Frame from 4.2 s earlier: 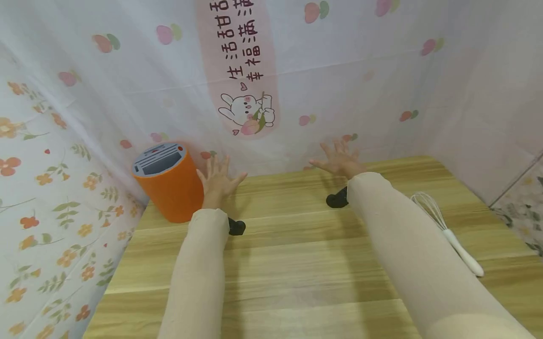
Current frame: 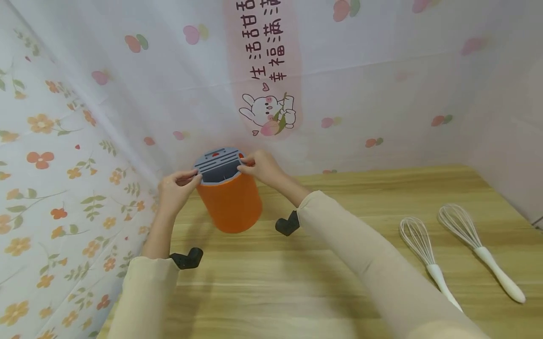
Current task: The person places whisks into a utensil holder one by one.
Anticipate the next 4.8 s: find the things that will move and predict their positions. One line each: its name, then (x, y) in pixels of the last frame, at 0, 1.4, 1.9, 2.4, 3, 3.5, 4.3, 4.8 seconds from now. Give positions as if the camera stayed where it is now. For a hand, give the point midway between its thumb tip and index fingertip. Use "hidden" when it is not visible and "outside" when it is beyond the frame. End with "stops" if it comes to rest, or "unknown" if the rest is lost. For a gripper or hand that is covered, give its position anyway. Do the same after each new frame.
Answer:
orange utensil holder with gray top: (228, 190) (312, 221) (325, 229) stops
white whisk: (434, 269) (434, 269) (434, 269) (434, 269) (434, 269) (434, 269) (440, 269) (431, 250)
left hand: (201, 173) (288, 201) (300, 210) stops
right hand: (240, 164) (341, 204) (358, 216) (389, 204) (447, 247) (446, 278) (445, 277) (431, 254)

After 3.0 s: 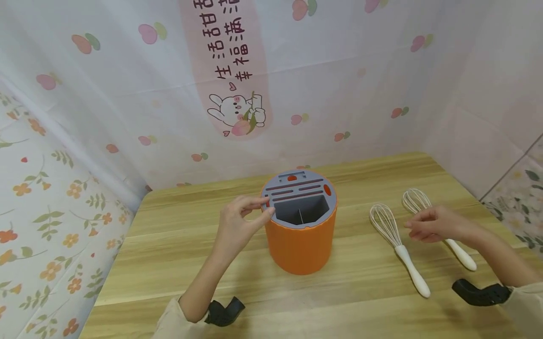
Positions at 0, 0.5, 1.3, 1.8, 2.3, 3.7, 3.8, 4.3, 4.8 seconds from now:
white whisk: (400, 250) (400, 250) (401, 249) (389, 231) (367, 209) (269, 190) (270, 192) (279, 204) (279, 211)
right hand: (411, 228) (412, 256) (410, 255) (397, 236) (374, 216) (284, 193) (283, 196) (288, 210) (284, 215)

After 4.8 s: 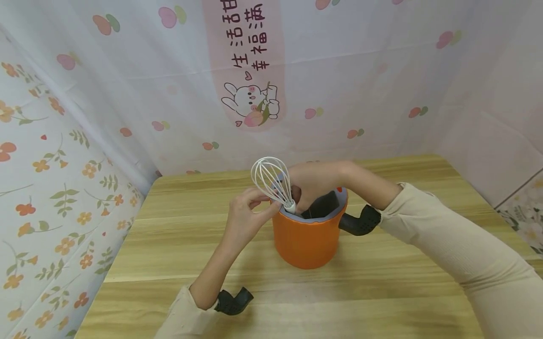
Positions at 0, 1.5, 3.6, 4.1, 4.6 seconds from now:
right hand: (293, 209) (355, 189) (465, 249) (466, 252) unknown

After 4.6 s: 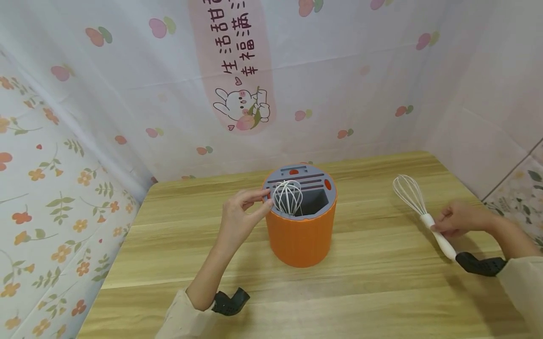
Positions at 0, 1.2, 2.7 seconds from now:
white whisk: hidden (356, 185) (304, 194)

